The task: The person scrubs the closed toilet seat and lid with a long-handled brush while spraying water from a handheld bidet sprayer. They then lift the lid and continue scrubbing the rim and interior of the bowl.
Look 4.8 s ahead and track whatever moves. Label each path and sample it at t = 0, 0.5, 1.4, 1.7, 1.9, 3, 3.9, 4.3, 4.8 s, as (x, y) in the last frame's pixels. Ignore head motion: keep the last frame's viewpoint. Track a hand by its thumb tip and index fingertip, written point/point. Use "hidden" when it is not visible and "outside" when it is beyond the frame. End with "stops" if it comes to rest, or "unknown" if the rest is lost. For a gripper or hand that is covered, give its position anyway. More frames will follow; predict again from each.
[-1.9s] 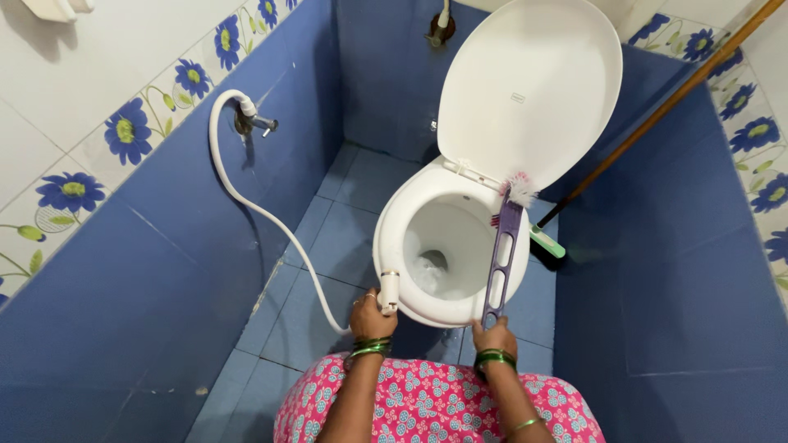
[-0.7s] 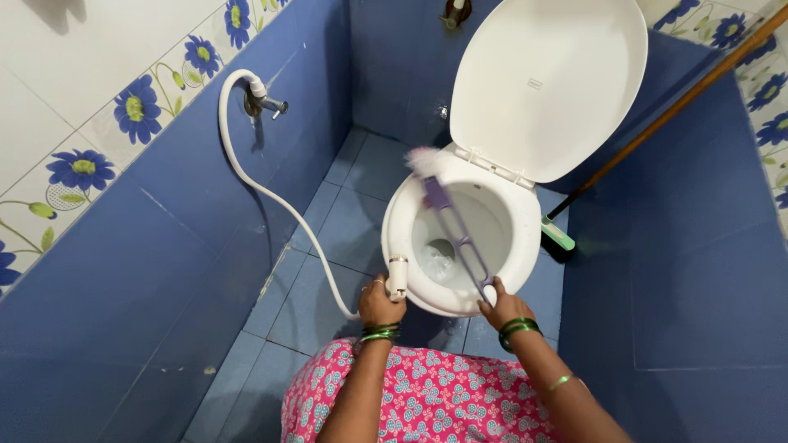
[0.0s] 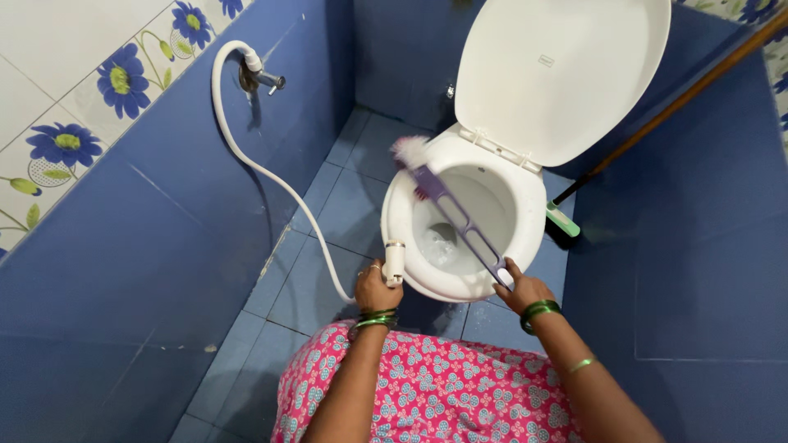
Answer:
purple long-handled toilet brush: (453, 212) (488, 285) (556, 301) (570, 232) (522, 210) (505, 206) (441, 205) (510, 196) (514, 197)
right hand: (495, 287)/(507, 257) (573, 356)/(570, 318) (609, 390)/(622, 352) (583, 320)/(607, 292) (538, 293)/(560, 267) (490, 280)/(522, 261) (449, 286)/(472, 255) (480, 273)/(513, 253) (491, 268)/(521, 251)

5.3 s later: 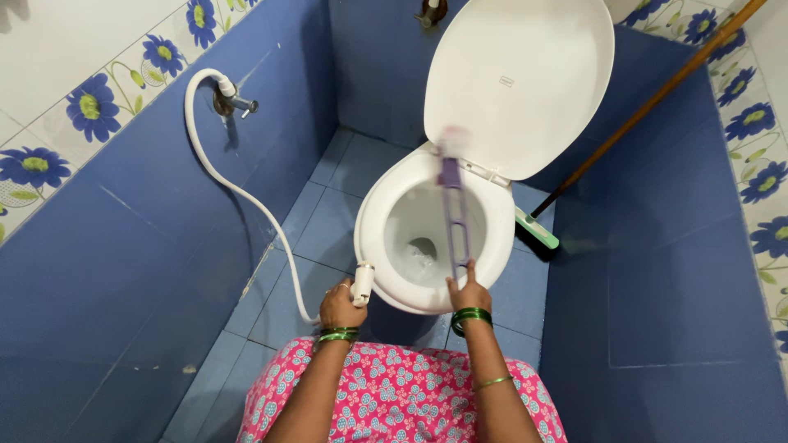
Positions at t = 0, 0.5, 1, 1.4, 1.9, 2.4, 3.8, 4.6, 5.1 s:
purple long-handled toilet brush: (456, 208) (406, 215) (454, 212) (468, 208) (410, 213) (406, 219) (384, 233) (425, 209) (394, 218)
right hand: (449, 281)/(474, 260) (423, 290)/(440, 258) (441, 290)/(467, 264) (457, 283)/(481, 258) (433, 289)/(446, 255) (425, 298)/(436, 264) (427, 304)/(428, 268) (442, 286)/(456, 254) (423, 299)/(432, 262)

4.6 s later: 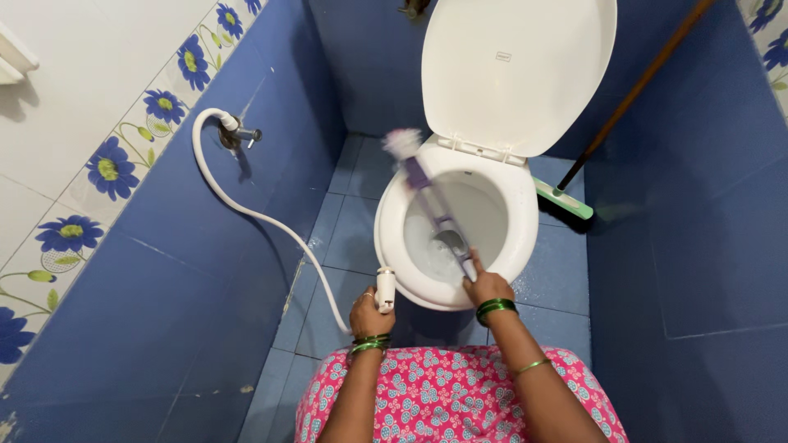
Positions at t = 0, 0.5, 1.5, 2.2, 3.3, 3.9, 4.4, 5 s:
purple long-handled toilet brush: (435, 206) (406, 220) (459, 205) (452, 205) (450, 201) (448, 194) (418, 212) (414, 240)
right hand: (464, 280)/(473, 246) (446, 296)/(450, 258) (468, 287)/(484, 253) (463, 288)/(477, 256) (469, 281)/(483, 248) (481, 274)/(485, 236) (480, 278)/(473, 243) (488, 301)/(475, 264)

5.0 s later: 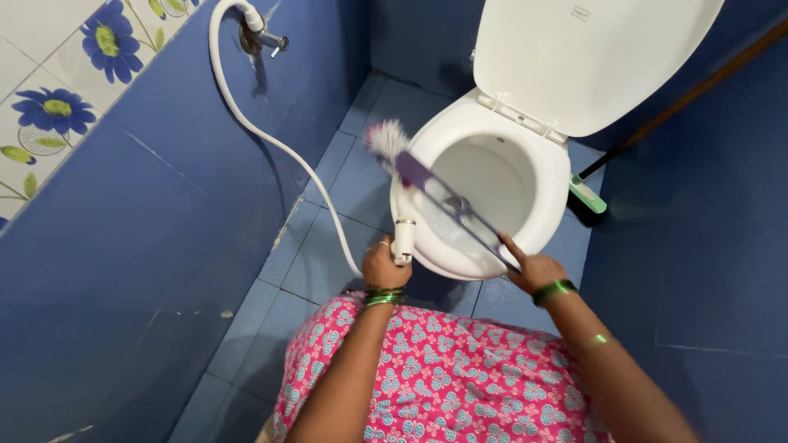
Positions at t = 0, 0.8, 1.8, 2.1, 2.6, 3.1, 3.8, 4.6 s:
purple long-handled toilet brush: (443, 197) (471, 240) (585, 246) (578, 251) (498, 155) (468, 184) (454, 176) (513, 156)
right hand: (508, 273)/(503, 233) (549, 314)/(538, 274) (614, 350)/(628, 309) (624, 346)/(634, 303) (542, 243)/(546, 202) (496, 277)/(508, 237) (490, 263)/(498, 226) (502, 242)/(529, 215)

